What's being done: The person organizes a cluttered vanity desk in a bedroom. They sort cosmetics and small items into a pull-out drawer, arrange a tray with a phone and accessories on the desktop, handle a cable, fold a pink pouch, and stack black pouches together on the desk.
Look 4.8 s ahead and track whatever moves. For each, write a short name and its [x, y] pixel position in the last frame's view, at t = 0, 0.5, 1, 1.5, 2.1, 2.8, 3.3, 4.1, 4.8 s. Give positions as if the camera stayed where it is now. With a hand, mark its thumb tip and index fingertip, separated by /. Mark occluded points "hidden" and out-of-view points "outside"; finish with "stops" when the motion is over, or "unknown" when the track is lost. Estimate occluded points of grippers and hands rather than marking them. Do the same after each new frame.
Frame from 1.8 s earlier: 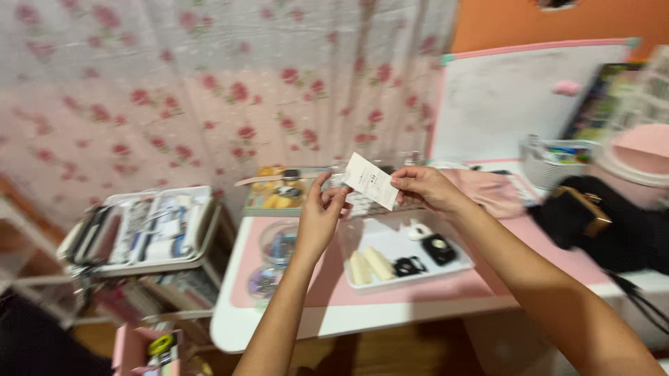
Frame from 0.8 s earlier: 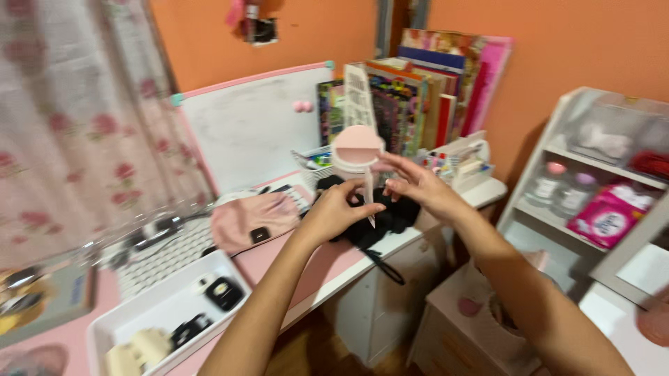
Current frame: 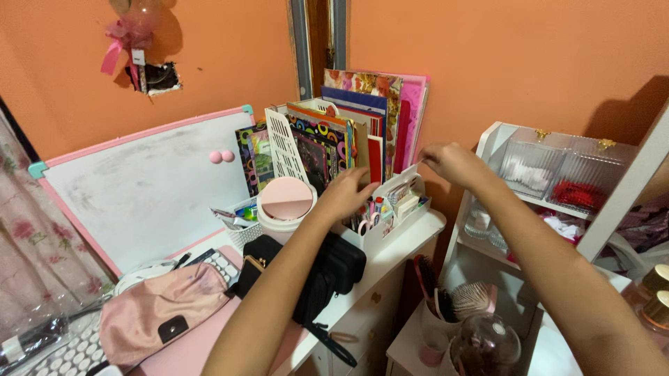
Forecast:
white paper card: [402, 180] [394, 191] hidden hidden hidden hidden hidden hidden hidden
pink fabric pouch: [163, 311] [163, 311] [163, 311] [163, 311] [163, 311] [161, 285] [49, 333] outside outside
left hand: [381, 184]/[368, 165] [346, 193]/[341, 179] [345, 203]/[342, 187] [326, 226]/[324, 213] [104, 329]/[102, 315] [58, 374]/[62, 358] [71, 360]/[24, 336] outside outside
right hand: [420, 161]/[417, 158] [398, 177]/[394, 175] [392, 188]/[388, 181] [386, 196]/[378, 186] [233, 300]/[220, 288] [222, 296]/[217, 288] [150, 244]/[152, 236] [77, 286]/[80, 240] [216, 311]/[210, 340]

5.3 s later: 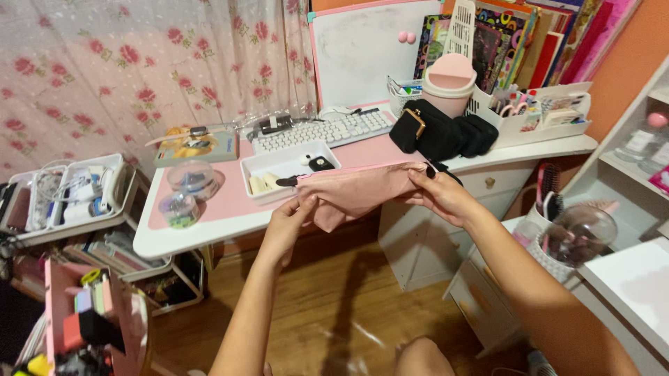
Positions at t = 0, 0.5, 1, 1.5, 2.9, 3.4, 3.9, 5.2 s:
pink fabric pouch: [361, 191] [384, 235] [422, 252] [406, 304] [417, 326] [440, 319] [438, 313] [455, 308]
white drawer with wooden handle: [473, 319] [473, 319] [473, 319] [473, 319] [473, 319] [473, 319] [473, 319] [458, 313]
left hand: [311, 198]/[319, 199] [334, 237]/[344, 239] [377, 256]/[368, 257] [383, 303]/[381, 298] [391, 329]/[390, 325] [424, 314]/[421, 312] [396, 329]/[374, 318] [387, 341]/[372, 320]
right hand: [413, 172]/[398, 177] [431, 213]/[417, 214] [463, 235]/[457, 232] [461, 303]/[452, 302] [412, 349]/[403, 346] [446, 319]/[439, 320] [436, 313]/[433, 318] [454, 349]/[450, 329]

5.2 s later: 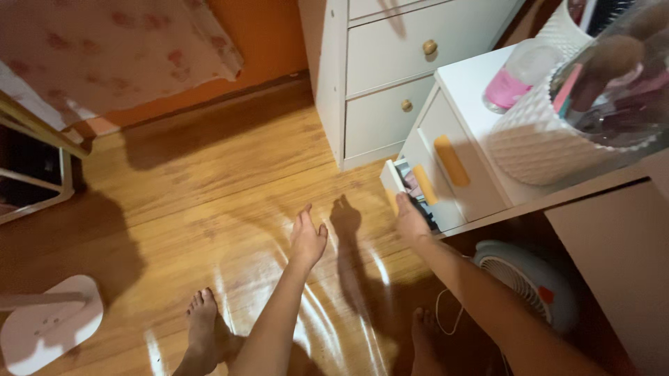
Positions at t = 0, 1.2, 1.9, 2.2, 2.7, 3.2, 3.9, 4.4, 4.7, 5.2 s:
white drawer with wooden handle: [406, 194] [410, 208] [410, 208] hidden hidden hidden hidden hidden hidden hidden
left hand: [323, 225]/[307, 204] [246, 112]/[258, 107] [65, 44]/[100, 37] [55, 57]/[65, 42] [18, 91]/[27, 81] [76, 152]/[91, 146] [73, 164]/[94, 159] outside/[4, 186] outside outside
right hand: [403, 226]/[402, 206] [321, 76]/[318, 62] outside outside outside [238, 43]/[244, 29] [201, 47]/[207, 45] [197, 44]/[192, 26] [212, 81]/[183, 59] [218, 100]/[182, 63]

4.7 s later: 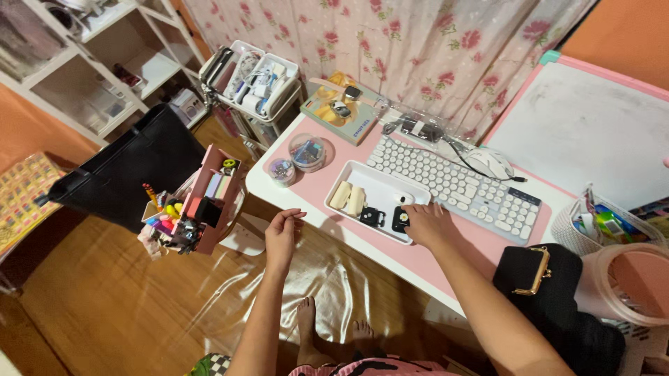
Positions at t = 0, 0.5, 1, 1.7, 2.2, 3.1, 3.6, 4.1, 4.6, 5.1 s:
long black zippered case: [552, 303] [552, 303] [552, 303] [552, 303] [541, 293] [571, 278] [486, 238] [461, 229] [467, 233] [477, 231]
small black zippered case: [583, 347] [583, 347] [583, 347] [583, 347] [583, 347] [583, 347] [583, 347] [512, 297] [501, 252] [490, 245]
small black zippered case: [602, 352] [602, 352] [602, 352] [602, 352] [602, 352] [602, 352] [602, 352] [602, 352] [602, 352] [554, 319]
left hand: [291, 216]/[300, 212] [292, 225]/[301, 221] [301, 229]/[309, 225] [326, 221]/[334, 216] [408, 217]/[415, 218] [436, 224]/[442, 224] [453, 212]/[449, 218] [427, 202]/[438, 220] [431, 205]/[461, 227] [440, 215]/[464, 223]
right hand: [408, 231]/[406, 206] [401, 235]/[403, 202] [398, 235]/[401, 201] [407, 231]/[413, 208] [529, 272]/[541, 265] [532, 265]/[562, 265] [495, 260]/[494, 255] [490, 297]/[520, 304] [471, 262]/[500, 252] [523, 291]/[549, 292]

